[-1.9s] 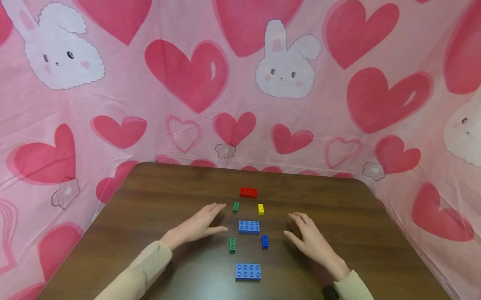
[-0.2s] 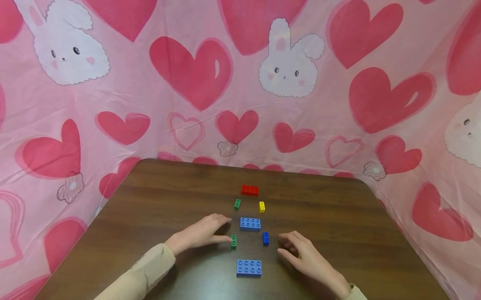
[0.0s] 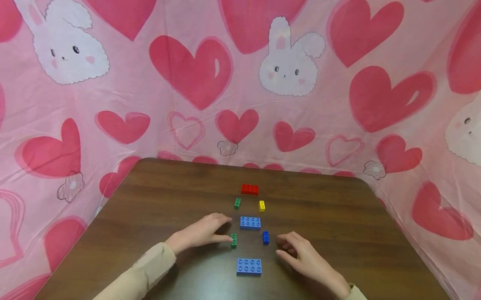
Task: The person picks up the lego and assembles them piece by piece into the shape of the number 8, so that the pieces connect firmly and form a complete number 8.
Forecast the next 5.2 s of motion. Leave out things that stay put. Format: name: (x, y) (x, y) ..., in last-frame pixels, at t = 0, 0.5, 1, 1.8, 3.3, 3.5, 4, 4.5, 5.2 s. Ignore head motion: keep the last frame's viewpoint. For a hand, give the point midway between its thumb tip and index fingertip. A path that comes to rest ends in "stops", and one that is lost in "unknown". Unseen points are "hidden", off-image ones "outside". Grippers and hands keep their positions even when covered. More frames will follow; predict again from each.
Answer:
green lego brick: (234, 240) (234, 240) (234, 240) (234, 240) (234, 241) (233, 241) (235, 247) (237, 251) (240, 259)
left hand: (231, 233) (232, 237) (234, 240) (234, 244) (234, 244) (234, 244) (235, 251) (237, 257) (240, 264)
right hand: (277, 250) (272, 256) (269, 260) (260, 266) (255, 270) stops

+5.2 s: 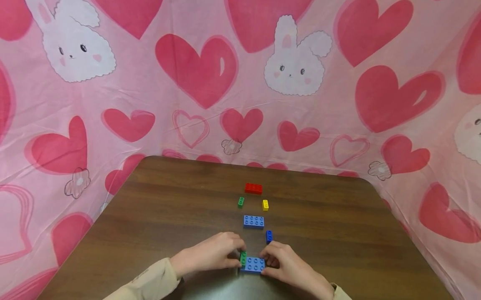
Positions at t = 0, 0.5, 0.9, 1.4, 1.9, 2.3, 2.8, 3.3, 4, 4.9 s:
right hand: (259, 269) (260, 270) (260, 270) (260, 270) (260, 269) (260, 270) (260, 269) (260, 269) (260, 271) (271, 245)

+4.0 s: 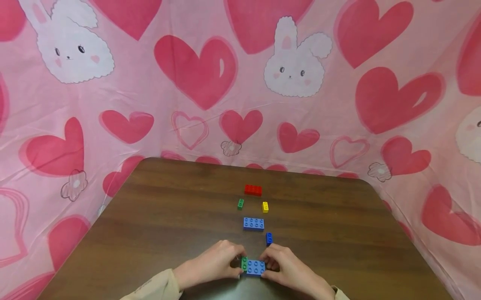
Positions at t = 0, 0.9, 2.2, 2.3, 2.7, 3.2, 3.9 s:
right hand: (259, 273) (271, 248) (270, 242) (270, 242) stops

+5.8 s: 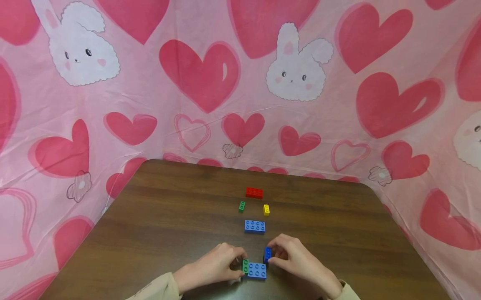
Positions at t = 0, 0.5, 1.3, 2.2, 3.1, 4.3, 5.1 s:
dark blue lego brick: (268, 253) (268, 256) (266, 260) (264, 266) stops
right hand: (268, 258) (267, 260) (266, 265) (263, 272) stops

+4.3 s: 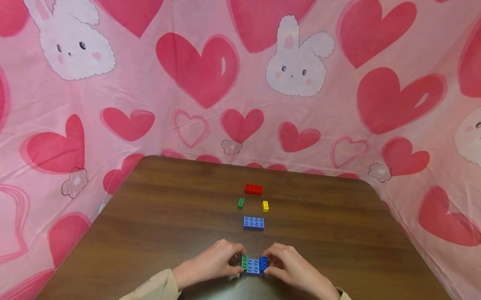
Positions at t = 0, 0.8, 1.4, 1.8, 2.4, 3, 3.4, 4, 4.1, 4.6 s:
left hand: (245, 270) (244, 269) (245, 269) (245, 269) (243, 267) (242, 237) (245, 225) (248, 225) stops

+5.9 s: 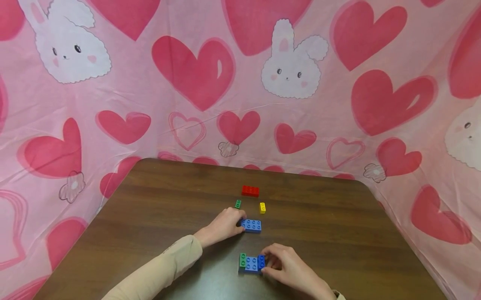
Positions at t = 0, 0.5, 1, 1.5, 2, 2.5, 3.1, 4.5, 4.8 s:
large light blue lego brick: (251, 226) (251, 226) (249, 226) (248, 228) (248, 230) (248, 232) (251, 235) (252, 248) (253, 251)
left hand: (246, 228) (246, 227) (244, 229) (243, 231) (242, 233) (242, 235) (244, 238) (245, 250) (247, 254)

